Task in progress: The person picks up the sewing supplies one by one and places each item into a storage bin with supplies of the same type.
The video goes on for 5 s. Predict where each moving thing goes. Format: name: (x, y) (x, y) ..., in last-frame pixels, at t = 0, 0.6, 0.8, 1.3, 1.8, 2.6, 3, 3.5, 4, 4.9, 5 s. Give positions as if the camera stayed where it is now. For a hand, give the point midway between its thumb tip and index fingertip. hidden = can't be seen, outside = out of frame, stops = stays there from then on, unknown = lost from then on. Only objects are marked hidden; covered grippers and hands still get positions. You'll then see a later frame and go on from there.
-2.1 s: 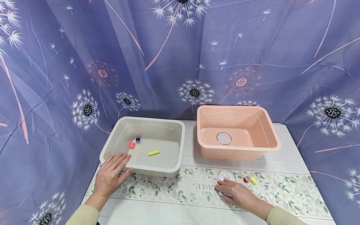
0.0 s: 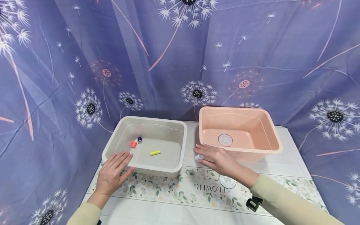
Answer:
white thread spool: (199, 158) (188, 150) (184, 147) (177, 143) (167, 137) (153, 135) (152, 135) (180, 148) stops
right hand: (198, 156) (187, 148) (184, 145) (174, 141) (164, 137) (150, 137) (151, 136) (152, 134) (157, 135) (179, 139) (183, 140)

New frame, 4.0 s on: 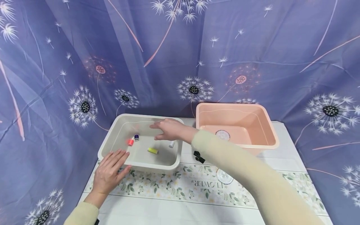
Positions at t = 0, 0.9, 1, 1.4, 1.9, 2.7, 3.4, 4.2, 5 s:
right hand: (153, 133) (176, 137) (179, 137) (190, 141) (200, 145) (215, 156) (222, 162) (232, 173) (245, 176)

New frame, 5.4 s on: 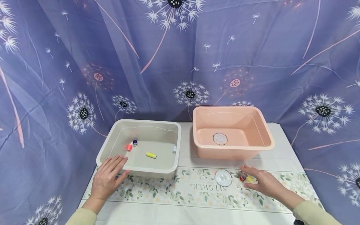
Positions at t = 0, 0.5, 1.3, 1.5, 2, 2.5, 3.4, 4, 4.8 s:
dark red thread spool: (243, 178) (243, 178) (243, 178) (243, 178) (244, 178) (242, 177) (228, 176) (216, 171) (195, 157)
right hand: (243, 177) (243, 178) (242, 178) (241, 178) (241, 177) (240, 177) (227, 174) (214, 170) (194, 155)

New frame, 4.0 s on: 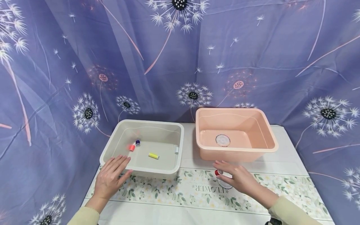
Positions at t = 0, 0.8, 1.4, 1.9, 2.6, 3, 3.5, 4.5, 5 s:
dark red thread spool: (218, 173) (198, 158) (188, 147) (176, 142) (160, 137) (155, 136) (154, 136) (163, 149) (163, 149)
right hand: (217, 171) (197, 156) (186, 146) (174, 141) (157, 137) (153, 136) (152, 137) (154, 137) (157, 136)

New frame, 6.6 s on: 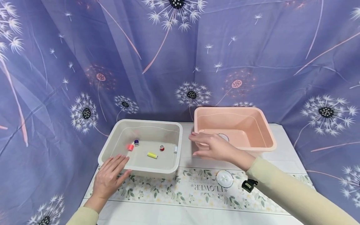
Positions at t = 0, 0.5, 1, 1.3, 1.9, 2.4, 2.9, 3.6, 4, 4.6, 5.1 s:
right hand: (193, 146) (203, 153) (210, 161) (214, 167) (222, 172) (233, 173) (242, 174) (249, 178) (249, 179) stops

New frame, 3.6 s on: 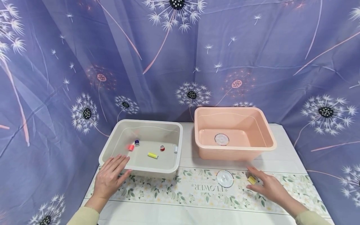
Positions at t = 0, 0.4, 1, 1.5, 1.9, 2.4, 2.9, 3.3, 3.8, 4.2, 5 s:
yellow thread spool: (252, 181) (252, 181) (252, 181) (252, 181) (252, 181) (252, 180) (248, 181) (242, 181) (235, 180) (226, 178) (211, 169)
right hand: (249, 178) (249, 179) (250, 182) (251, 181) (252, 181) (252, 180) (248, 181) (243, 181) (235, 180) (225, 178) (211, 169)

